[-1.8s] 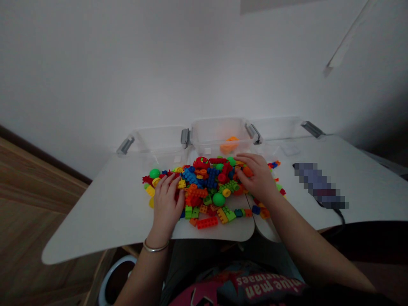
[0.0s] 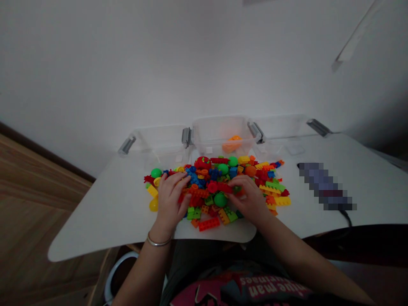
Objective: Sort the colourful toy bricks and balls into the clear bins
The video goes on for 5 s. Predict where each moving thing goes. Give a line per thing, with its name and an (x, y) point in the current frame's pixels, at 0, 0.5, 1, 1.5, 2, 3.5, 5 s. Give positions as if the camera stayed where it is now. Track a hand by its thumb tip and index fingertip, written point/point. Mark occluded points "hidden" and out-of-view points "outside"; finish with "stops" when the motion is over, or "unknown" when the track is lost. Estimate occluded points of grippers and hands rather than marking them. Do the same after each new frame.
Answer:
red toy piece: (219, 187) (199, 194) (183, 189) (169, 178) (162, 176) (157, 140) (161, 165)
left hand: (189, 194)/(192, 179) (197, 195)/(196, 186) (180, 188)/(178, 183) (165, 180)/(159, 177) (158, 179)/(148, 174) (159, 140)/(154, 140) (200, 200)/(196, 182)
right hand: (229, 191)/(229, 188) (211, 197)/(210, 192) (204, 224)/(199, 219) (200, 223)/(192, 221) (203, 226)/(194, 225) (205, 221)/(196, 220) (207, 215)/(205, 212)

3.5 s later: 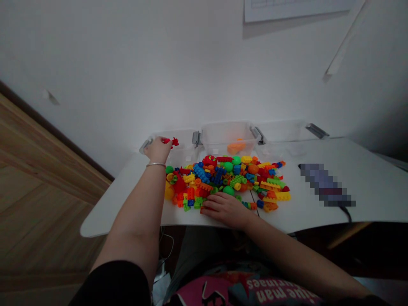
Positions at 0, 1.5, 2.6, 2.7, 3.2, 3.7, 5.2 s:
red toy piece: (170, 141) (174, 158) stops
lime green brick with yellow wheel: (238, 181) (238, 181) (238, 181) (239, 177) (228, 188) (166, 140) (182, 160)
left hand: (171, 141)/(167, 142) (206, 194)/(202, 177) (221, 200)/(223, 189) (221, 199)/(223, 186) (228, 194)/(228, 184) (169, 149)/(161, 141) (218, 198)/(217, 180)
right hand: (210, 213)/(202, 212) (212, 207)/(210, 204) (244, 177)/(240, 171) (243, 178)/(239, 171) (234, 190)/(231, 184) (236, 193)/(232, 188) (231, 195)/(227, 185)

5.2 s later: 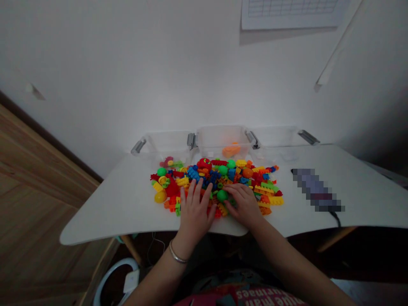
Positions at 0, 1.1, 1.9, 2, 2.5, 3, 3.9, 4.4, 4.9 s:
green plastic ball: (222, 196) (234, 187) (274, 143) (271, 144) (264, 153) stops
orange plastic ball: (247, 173) (247, 173) (247, 173) (247, 173) (247, 173) (248, 172) (256, 167) (282, 138) (269, 148)
right hand: (225, 200)/(222, 190) (231, 193)/(235, 183) (271, 143)/(275, 140) (271, 143)/(273, 143) (274, 146)/(274, 143) (247, 174)/(249, 166) (254, 171)/(258, 162) (276, 142)/(284, 133) (273, 145)/(273, 145)

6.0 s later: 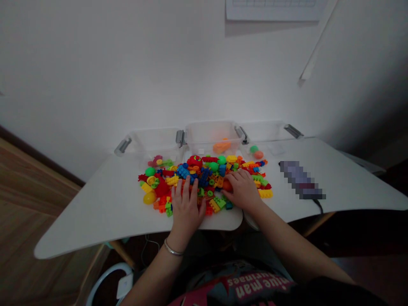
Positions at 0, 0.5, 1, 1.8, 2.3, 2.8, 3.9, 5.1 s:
orange plastic ball: (227, 184) (230, 183) (267, 137) (259, 156) stops
green plastic ball: (214, 167) (214, 167) (214, 167) (214, 167) (214, 167) (214, 167) (260, 141) (250, 155)
right hand: (223, 190)/(225, 180) (227, 187)/(226, 178) (265, 141)/(269, 130) (259, 141)/(259, 143) (232, 159)/(229, 151) (215, 172)/(215, 163) (256, 146)/(264, 136) (263, 144)/(260, 140)

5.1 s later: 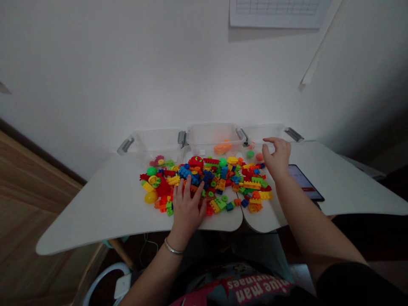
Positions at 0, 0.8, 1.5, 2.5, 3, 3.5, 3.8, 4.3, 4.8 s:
green plastic ball: (222, 162) (222, 164) (223, 163) (264, 139) (252, 153) stops
dark blue toy brick: (207, 178) (207, 178) (207, 178) (207, 178) (207, 178) (207, 178) (207, 178) (210, 177) (230, 165)
right hand: (263, 146)/(261, 142) (219, 167)/(221, 157) (220, 165)/(222, 158) (263, 140)/(267, 132) (260, 143)/(259, 144) (235, 181)/(232, 170) (217, 186)/(212, 171) (215, 180)/(208, 172) (235, 168)/(238, 162)

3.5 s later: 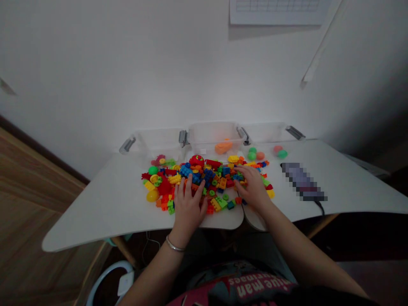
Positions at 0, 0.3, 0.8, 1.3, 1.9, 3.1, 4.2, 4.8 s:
dark blue toy brick: (208, 176) (208, 176) (211, 176) (231, 163) (238, 164) stops
long yellow toy brick: hidden hidden hidden (218, 174) (218, 174) (224, 183) (210, 169) (162, 141)
left hand: (204, 197)/(204, 181) (204, 197)/(204, 181) (205, 197)/(204, 181) (204, 197)/(205, 182) (205, 197)/(205, 182) (204, 196)/(201, 178) (203, 177)/(201, 167) (161, 149)/(155, 142)
right hand: (236, 179)/(233, 169) (218, 184)/(213, 170) (215, 178)/(208, 171) (236, 166)/(239, 160) (239, 168)/(240, 166) (230, 184)/(230, 183) (228, 188)/(226, 186) (227, 189)/(224, 189)

